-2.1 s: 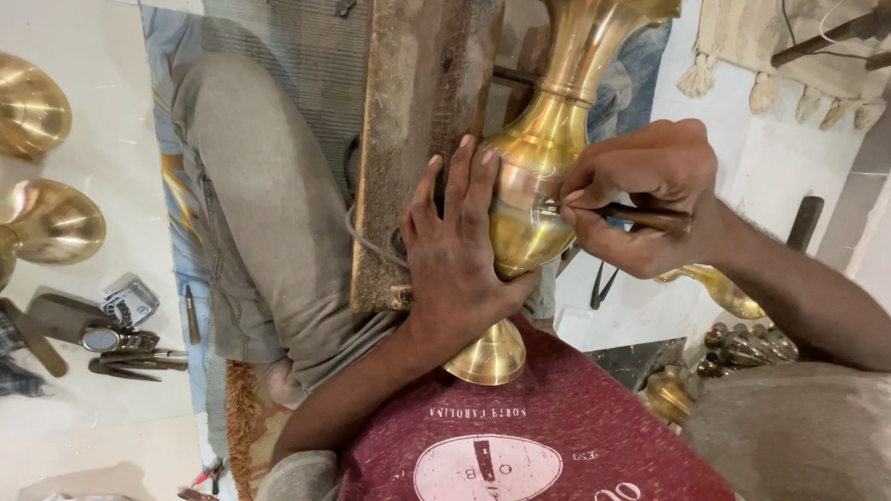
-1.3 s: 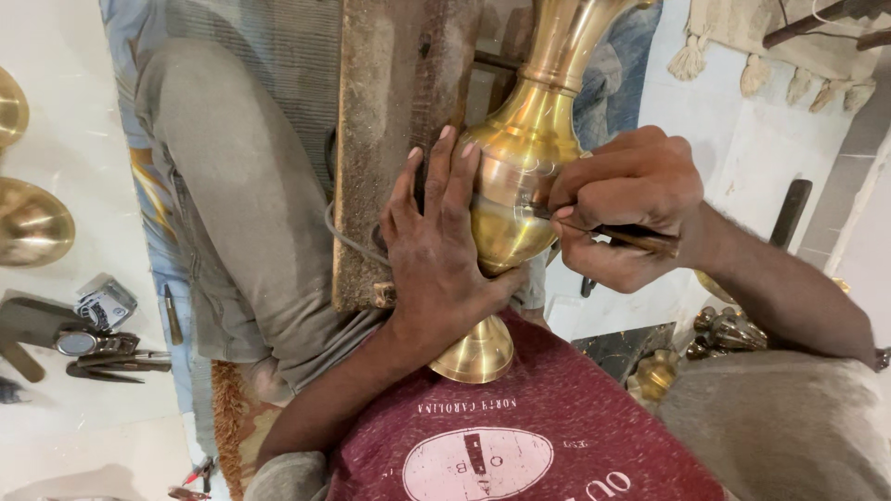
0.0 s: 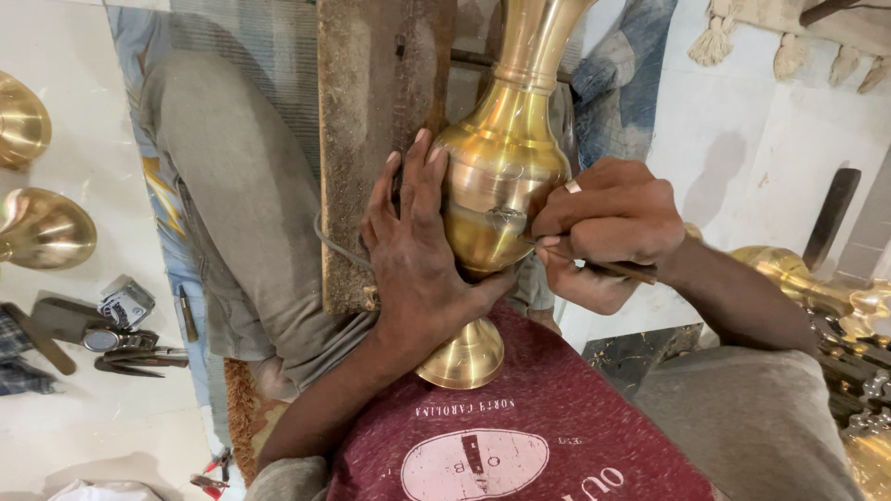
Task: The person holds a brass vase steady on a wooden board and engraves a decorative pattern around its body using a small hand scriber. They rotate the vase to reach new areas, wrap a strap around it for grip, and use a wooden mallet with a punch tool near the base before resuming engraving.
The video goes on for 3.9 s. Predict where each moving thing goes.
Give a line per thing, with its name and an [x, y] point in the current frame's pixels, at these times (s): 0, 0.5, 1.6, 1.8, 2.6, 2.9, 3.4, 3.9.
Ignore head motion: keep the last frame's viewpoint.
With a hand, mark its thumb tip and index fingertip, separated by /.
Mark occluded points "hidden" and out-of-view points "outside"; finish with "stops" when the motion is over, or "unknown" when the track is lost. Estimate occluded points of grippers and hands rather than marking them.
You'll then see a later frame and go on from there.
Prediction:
brass vase with fluted rim: [504, 156] [502, 158] [477, 168] [469, 171] [466, 179] [467, 179] [470, 178] [475, 176]
small engraving chisel: [596, 262] [593, 268] [568, 226] [552, 226] [552, 255] [556, 257] [557, 260] [562, 266]
left hand: [509, 271]/[432, 149] [508, 275]/[430, 151] [498, 264]/[410, 140] [483, 269]/[394, 140] [478, 277]/[401, 151] [481, 277]/[402, 153] [481, 275]/[401, 151] [489, 272]/[401, 149]
right hand: [551, 240]/[581, 248] [553, 239]/[604, 253] [568, 228]/[571, 216] [545, 227]/[552, 226] [534, 236]/[542, 241] [534, 235]/[544, 241] [534, 234]/[542, 242] [538, 231]/[550, 237]

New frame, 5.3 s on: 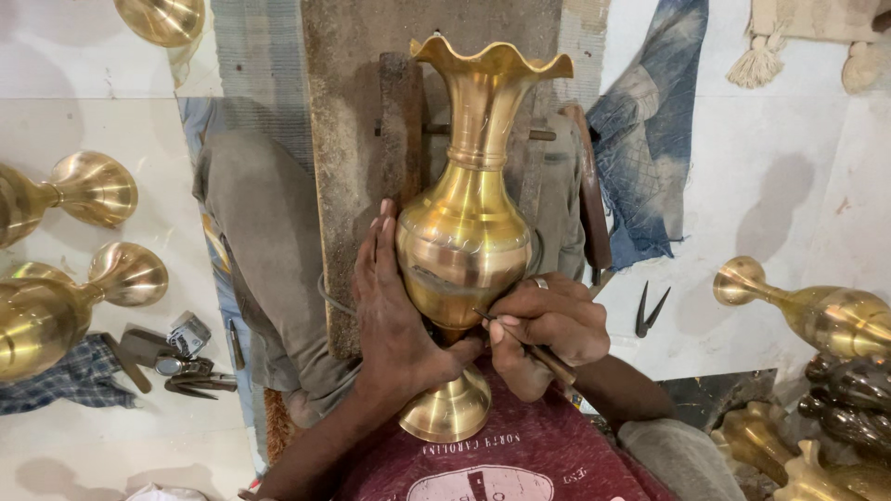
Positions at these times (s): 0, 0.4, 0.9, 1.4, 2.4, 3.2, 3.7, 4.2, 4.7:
small engraving chisel: [536, 351] [548, 329] [538, 243] [532, 245] [554, 279] [557, 314] [551, 333] [545, 355] [534, 366]
right hand: [499, 321]/[521, 332] [510, 304]/[525, 311] [484, 255]/[514, 249] [481, 256]/[515, 245] [507, 270]/[541, 273] [507, 284]/[540, 301] [506, 302]/[536, 320] [502, 316]/[533, 337] [500, 327]/[526, 342]

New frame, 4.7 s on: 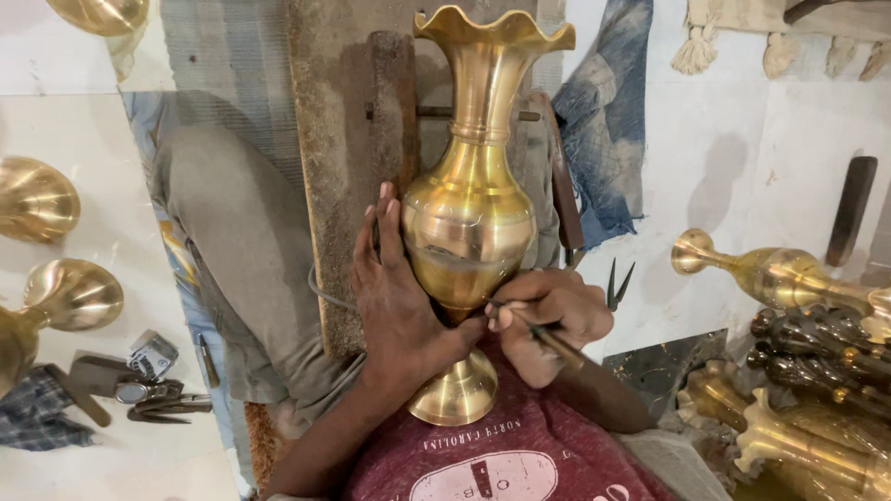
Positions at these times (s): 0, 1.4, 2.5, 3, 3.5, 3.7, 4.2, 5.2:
small engraving chisel: [542, 335] [562, 293] [558, 302] [567, 293] [556, 306] [553, 313] [571, 264] [572, 253]
right hand: [505, 302]/[532, 314] [534, 252]/[545, 268] [526, 262]/[540, 273] [541, 251]/[549, 266] [508, 268]/[533, 287] [504, 263]/[533, 284] [525, 253]/[544, 251] [518, 246]/[560, 243]

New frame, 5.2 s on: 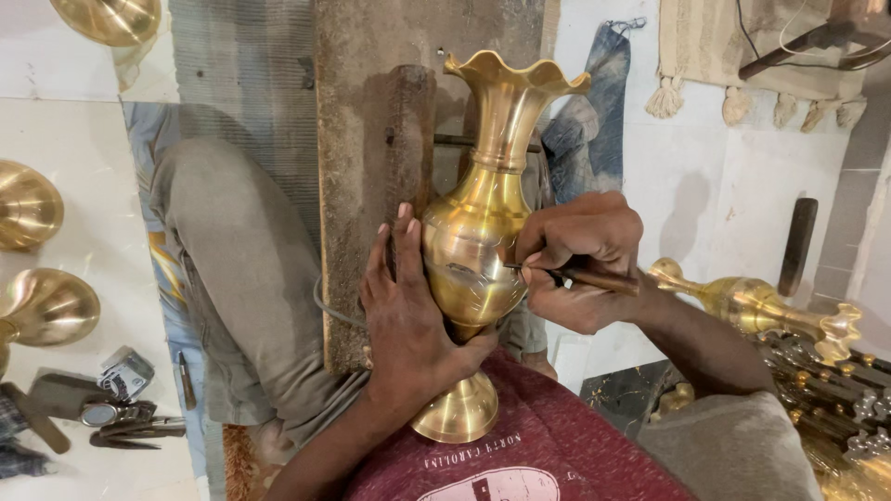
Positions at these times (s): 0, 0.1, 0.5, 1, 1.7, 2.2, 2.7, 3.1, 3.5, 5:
small engraving chisel: [578, 276] [580, 282] [577, 301] [570, 313] [556, 303] [508, 331] [546, 329] [570, 240] [587, 182] hidden
gray cord strap: [337, 316] [337, 316] [337, 316] [337, 316] [337, 316] [460, 361] [470, 353] [471, 320] [463, 346] [508, 322]
left hand: [488, 331]/[407, 222] [487, 331]/[406, 222] [490, 329]/[404, 221] [491, 330]/[403, 221] [474, 337]/[394, 233] [424, 362]/[411, 334] [393, 318]/[383, 317] [320, 208]/[311, 242] [312, 208]/[320, 216] [269, 262]/[287, 298]
right hand: [527, 268]/[567, 267] [531, 271]/[564, 272] [531, 281]/[569, 288] [522, 283]/[559, 296] [544, 291]/[551, 288] [467, 344]/[467, 327] [515, 317]/[505, 326] [554, 245]/[561, 247] [555, 133]/[558, 109] [381, 447]/[380, 428]

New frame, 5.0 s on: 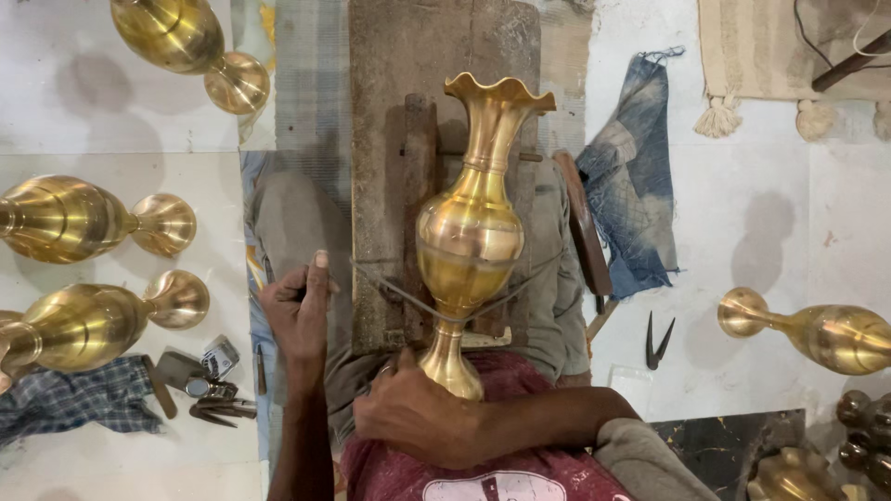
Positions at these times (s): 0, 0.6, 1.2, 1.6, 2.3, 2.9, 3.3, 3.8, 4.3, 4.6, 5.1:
brass vase with fluted rim: [471, 232] [477, 213] stops
small engraving chisel: hidden [489, 356] [504, 212] [527, 233] hidden hidden hidden hidden [513, 234] [522, 241] [514, 240]
wooden mallet stick: [585, 230] [585, 230] [579, 214] [639, 213] [589, 237] [566, 225] [550, 223] [539, 227] [594, 198] [590, 221] [584, 247]
left hand: [318, 258]/[331, 291] [478, 354]/[501, 328] [498, 242]/[515, 189] [486, 253]/[527, 209] [469, 255]/[525, 212] [463, 275]/[517, 216] [465, 271]/[510, 213] [454, 277]/[459, 246] [475, 255]/[515, 215] [464, 245]/[524, 221] [482, 245]/[534, 237]
right hand: [399, 431]/[399, 413] [496, 364]/[496, 341] [576, 248]/[602, 230] [595, 275]/[596, 256] [653, 270]/[658, 252] [636, 270]/[641, 240] [636, 274]/[637, 240] [665, 249]/[657, 215] [583, 276]/[593, 257] [583, 292]/[593, 272] [632, 274]/[640, 263]

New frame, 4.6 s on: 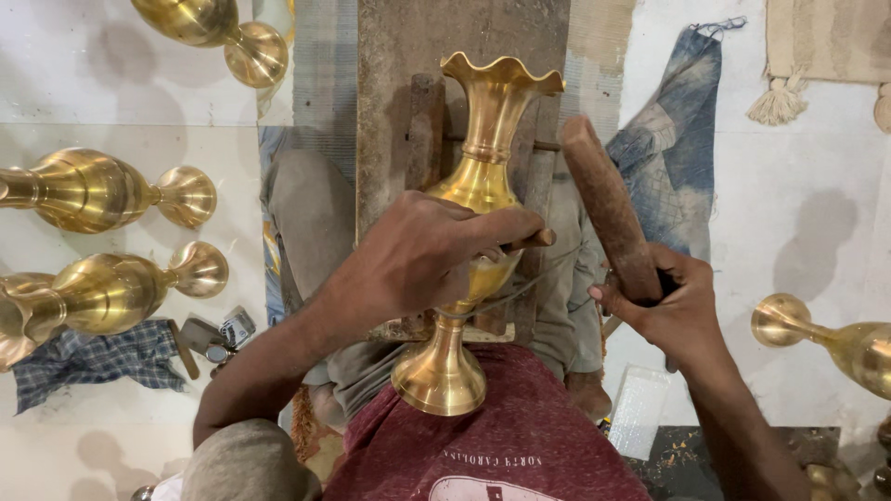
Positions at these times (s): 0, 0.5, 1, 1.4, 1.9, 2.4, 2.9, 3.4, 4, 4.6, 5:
small engraving chisel: [529, 239] [520, 239] [509, 238] [479, 238] [469, 223] [458, 205] [561, 239] [563, 243] [560, 250] [555, 253] [549, 291]
wooden mallet stick: [613, 216] [600, 245] [675, 158] [508, 166] [464, 215] [608, 159] [594, 249] [645, 280] [683, 299] [635, 297] [700, 390]
left hand: [467, 239]/[532, 218] [487, 241]/[542, 236] [457, 274]/[496, 225] [446, 267]/[468, 224] [452, 277]/[456, 252] [479, 211]/[482, 171] [499, 225]/[584, 216] [523, 230]/[594, 225] [519, 231]/[589, 233] [523, 237]/[584, 243] [536, 259]/[560, 288]
right hand: [598, 293]/[611, 272] [651, 280]/[661, 269] [653, 266]/[657, 238] [644, 264]/[657, 230] [611, 225]/[629, 191] [542, 240]/[558, 232] [561, 305]/[576, 297] [620, 304]/[641, 300] [620, 308]/[635, 311] [605, 314]/[621, 334] [621, 324]/[651, 334]

